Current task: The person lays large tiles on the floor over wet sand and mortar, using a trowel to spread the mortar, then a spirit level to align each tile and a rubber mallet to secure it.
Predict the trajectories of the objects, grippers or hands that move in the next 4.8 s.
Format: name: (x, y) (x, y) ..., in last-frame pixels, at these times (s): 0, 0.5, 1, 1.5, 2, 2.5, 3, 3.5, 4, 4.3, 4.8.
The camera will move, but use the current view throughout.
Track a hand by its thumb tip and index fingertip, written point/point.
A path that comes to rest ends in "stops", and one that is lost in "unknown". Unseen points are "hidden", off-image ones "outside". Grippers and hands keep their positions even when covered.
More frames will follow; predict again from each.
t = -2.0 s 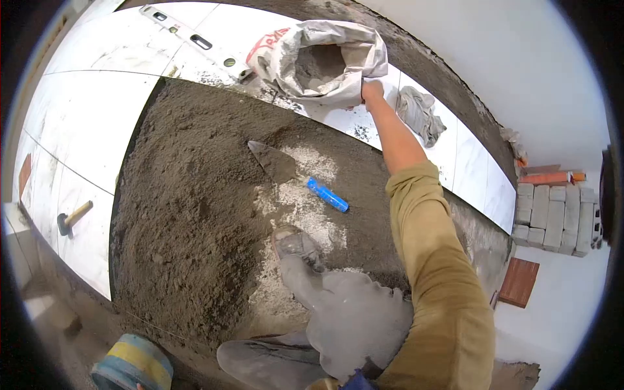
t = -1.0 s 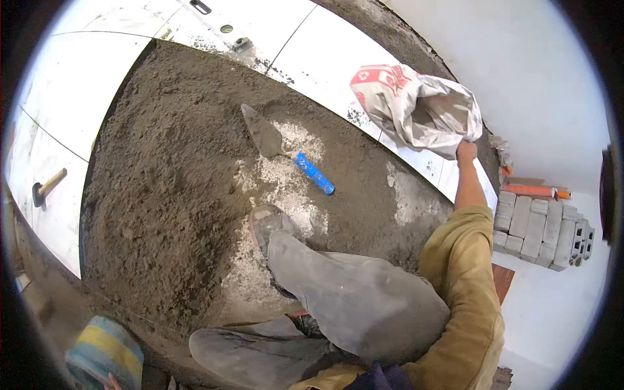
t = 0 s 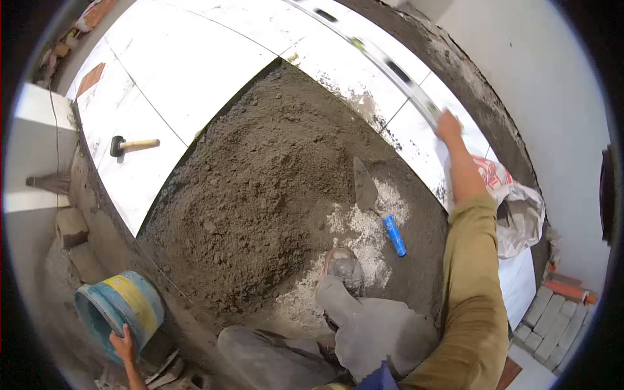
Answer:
silver spirit level: (369, 51) (387, 68) stops
blue-handled trowel: (377, 207) (377, 210) (399, 225) (452, 228) (386, 159) (357, 126) (334, 91) (302, 111) (296, 184) (294, 199) (287, 139)
right hand: (436, 123)/(441, 115) (389, 234)/(397, 226) (393, 236)/(404, 224) (447, 237)/(450, 237) (380, 169)/(386, 174) (357, 138)/(364, 142) (329, 99)/(336, 104) (311, 124)/(319, 120) (300, 190)/(313, 193) (310, 208)/(309, 194) (300, 147)/(307, 136)

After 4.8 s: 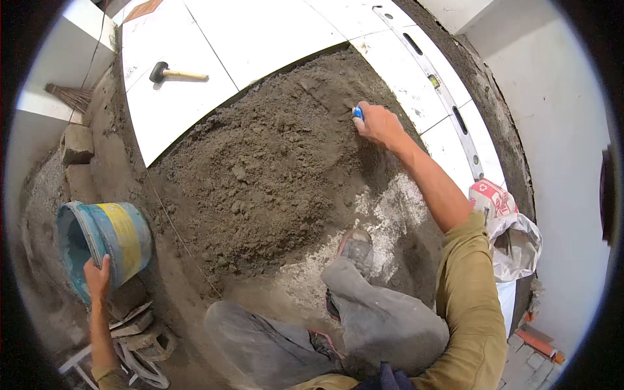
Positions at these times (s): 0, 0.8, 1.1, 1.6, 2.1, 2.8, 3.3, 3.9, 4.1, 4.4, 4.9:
blue-handled trowel: (346, 110) (360, 84) (362, 88) (367, 95) (355, 67) (377, 46) (367, 43) (380, 62) (364, 59) (355, 57) (353, 62)
right hand: (358, 120)/(366, 113) (358, 80)/(360, 90) (360, 100)/(360, 109) (366, 91)/(364, 100) (352, 65)/(354, 72) (387, 56)/(390, 54) (376, 54)/(380, 51) (380, 59)/(385, 70) (371, 56)/(373, 66) (356, 54)/(363, 66) (350, 59)/(357, 73)

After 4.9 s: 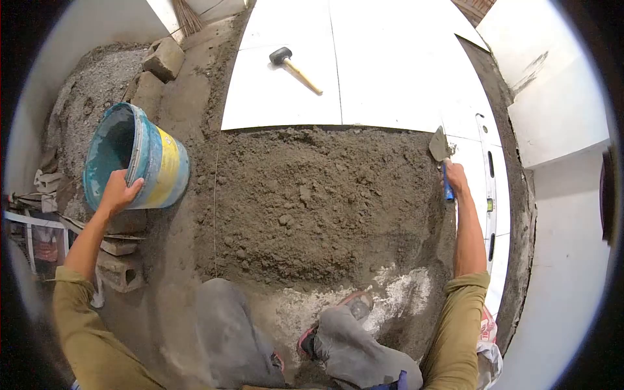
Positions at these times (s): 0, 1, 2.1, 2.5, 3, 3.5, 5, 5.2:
blue-handled trowel: (444, 160) (310, 199) (386, 219) (427, 212) (350, 197) (290, 189) (235, 199) (235, 213)
blue bucket with yellow label: (136, 161) (127, 168) (142, 170) (142, 169) (129, 168) (115, 171) (123, 188) (124, 188)
right hand: (443, 156)/(441, 170) (311, 212)/(323, 209) (388, 232)/(400, 230) (430, 210)/(423, 221) (356, 193)/(348, 206) (290, 190)/(296, 198) (236, 203)/(245, 212) (233, 212)/(249, 215)

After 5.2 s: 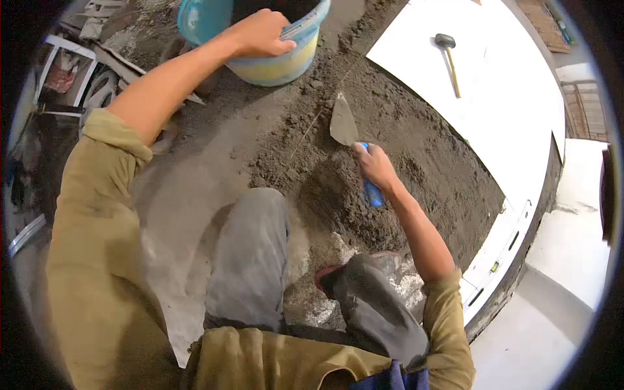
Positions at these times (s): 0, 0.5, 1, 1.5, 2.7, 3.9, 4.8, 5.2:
blue-handled trowel: (352, 142) (343, 149) (316, 182) (352, 132) (396, 130) (412, 169) (426, 126) (430, 123)
blue bucket with yellow label: (258, 37) (261, 53) (260, 55) (260, 26) (271, 10) (261, 29) (263, 15) (258, 15)
right hand: (355, 142)/(362, 153) (347, 157)/(355, 164) (333, 196)/(342, 185) (362, 144)/(371, 141) (396, 132)/(388, 135) (414, 180)/(414, 165) (430, 137)/(438, 141) (423, 134)/(431, 136)

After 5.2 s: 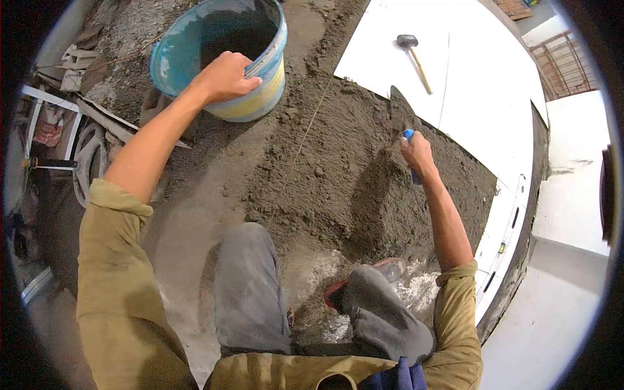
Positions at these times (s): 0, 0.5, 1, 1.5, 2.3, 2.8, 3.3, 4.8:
blue-handled trowel: (406, 127) (361, 98) (348, 135) (403, 155) (393, 180) (470, 254) (455, 252) (430, 277)
blue bucket with yellow label: (222, 58) (220, 59) (226, 66) (246, 53) (261, 67) (256, 72) stops
left hand: (257, 80)/(249, 74) (256, 80)/(247, 73) (260, 80)/(247, 74) (263, 81)/(250, 75) (263, 79)/(247, 76) (258, 78)/(243, 76) (261, 78)/(247, 77) (253, 73)/(235, 69)
right hand: (400, 138)/(409, 139) (358, 101)/(364, 113) (351, 143)/(355, 153) (401, 165)/(406, 167) (397, 197)/(403, 195) (469, 253)/(459, 261) (454, 253)/(445, 261) (432, 278)/(422, 279)

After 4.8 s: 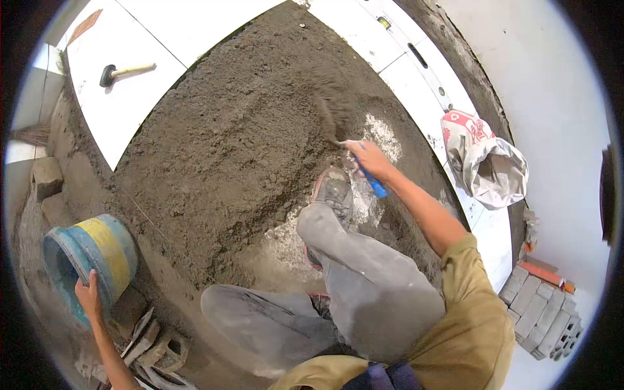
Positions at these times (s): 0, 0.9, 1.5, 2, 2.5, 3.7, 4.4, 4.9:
blue-handled trowel: (345, 144) (323, 143) (349, 91) (361, 94) (354, 95) (339, 52) (354, 103) (390, 176)
right hand: (346, 144)/(344, 154) (337, 151)/(348, 142) (347, 103)/(360, 98) (361, 105)/(365, 104) (358, 102)/(360, 110) (326, 57)/(329, 62) (344, 109)/(344, 113) (381, 187)/(393, 183)

